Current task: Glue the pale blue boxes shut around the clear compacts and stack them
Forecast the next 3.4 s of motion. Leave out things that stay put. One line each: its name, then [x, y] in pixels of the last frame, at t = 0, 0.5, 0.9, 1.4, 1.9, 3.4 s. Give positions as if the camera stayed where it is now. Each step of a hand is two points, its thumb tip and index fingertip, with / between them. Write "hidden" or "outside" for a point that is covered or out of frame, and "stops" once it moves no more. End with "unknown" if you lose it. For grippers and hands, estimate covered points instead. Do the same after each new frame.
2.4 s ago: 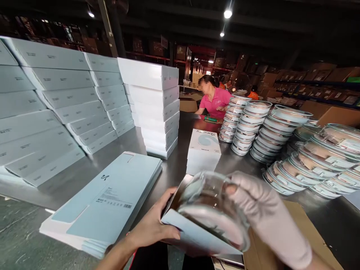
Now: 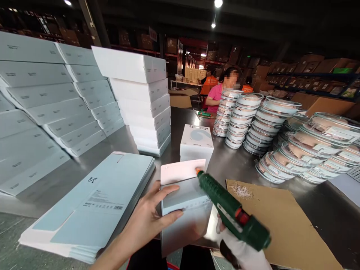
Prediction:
pale blue box: [186, 206] [185, 209] [183, 213] [179, 211] [219, 147] [199, 130]
pale blue box: [94, 199] [94, 199] [94, 199] [94, 199] [94, 199] [180, 257]
green hot glue gun: [233, 212] [259, 220] [281, 227] stops
left hand: [177, 207]/[179, 188] [169, 227]/[178, 201] [165, 227]/[164, 197] [167, 222]/[172, 215] [141, 189]/[139, 176] outside/[176, 237]

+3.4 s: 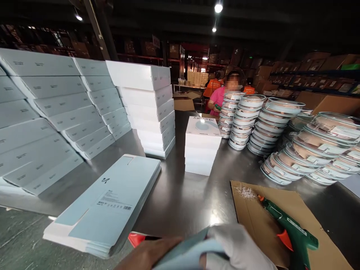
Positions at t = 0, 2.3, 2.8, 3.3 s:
pale blue box: [188, 254] [193, 227] [185, 237] [191, 249]
green hot glue gun: [290, 227] hidden [263, 243] [279, 221]
left hand: outside/[184, 235] [185, 249]/[192, 222] [171, 249]/[175, 222] [167, 262]/[177, 230]

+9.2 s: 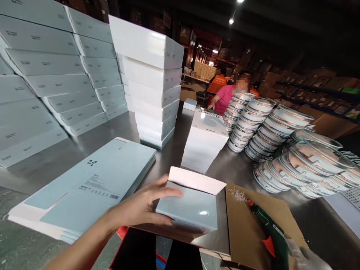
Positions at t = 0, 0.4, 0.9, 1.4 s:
pale blue box: [190, 204] [189, 208] [186, 204] [233, 130]
left hand: [171, 221]/[183, 196] [171, 217]/[169, 188] [167, 207]/[171, 200] [142, 181]/[144, 174]

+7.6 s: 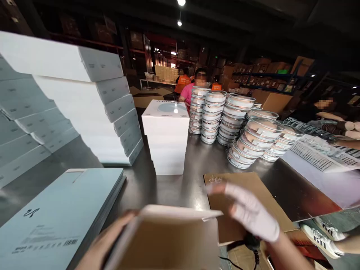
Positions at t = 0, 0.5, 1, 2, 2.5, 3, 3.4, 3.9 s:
pale blue box: hidden hidden [165, 229] [153, 218] [156, 212] [162, 204] [162, 204] [160, 211]
green hot glue gun: hidden [250, 206] [247, 205] [241, 204] [249, 200] [172, 217] [204, 199] hidden
right hand: [229, 190]/[217, 185] [266, 124]/[269, 127] unknown

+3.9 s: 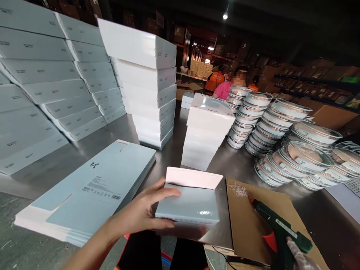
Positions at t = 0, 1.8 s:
pale blue box: [190, 204] [214, 97]
left hand: [173, 220]/[181, 196] [106, 162]/[96, 158]

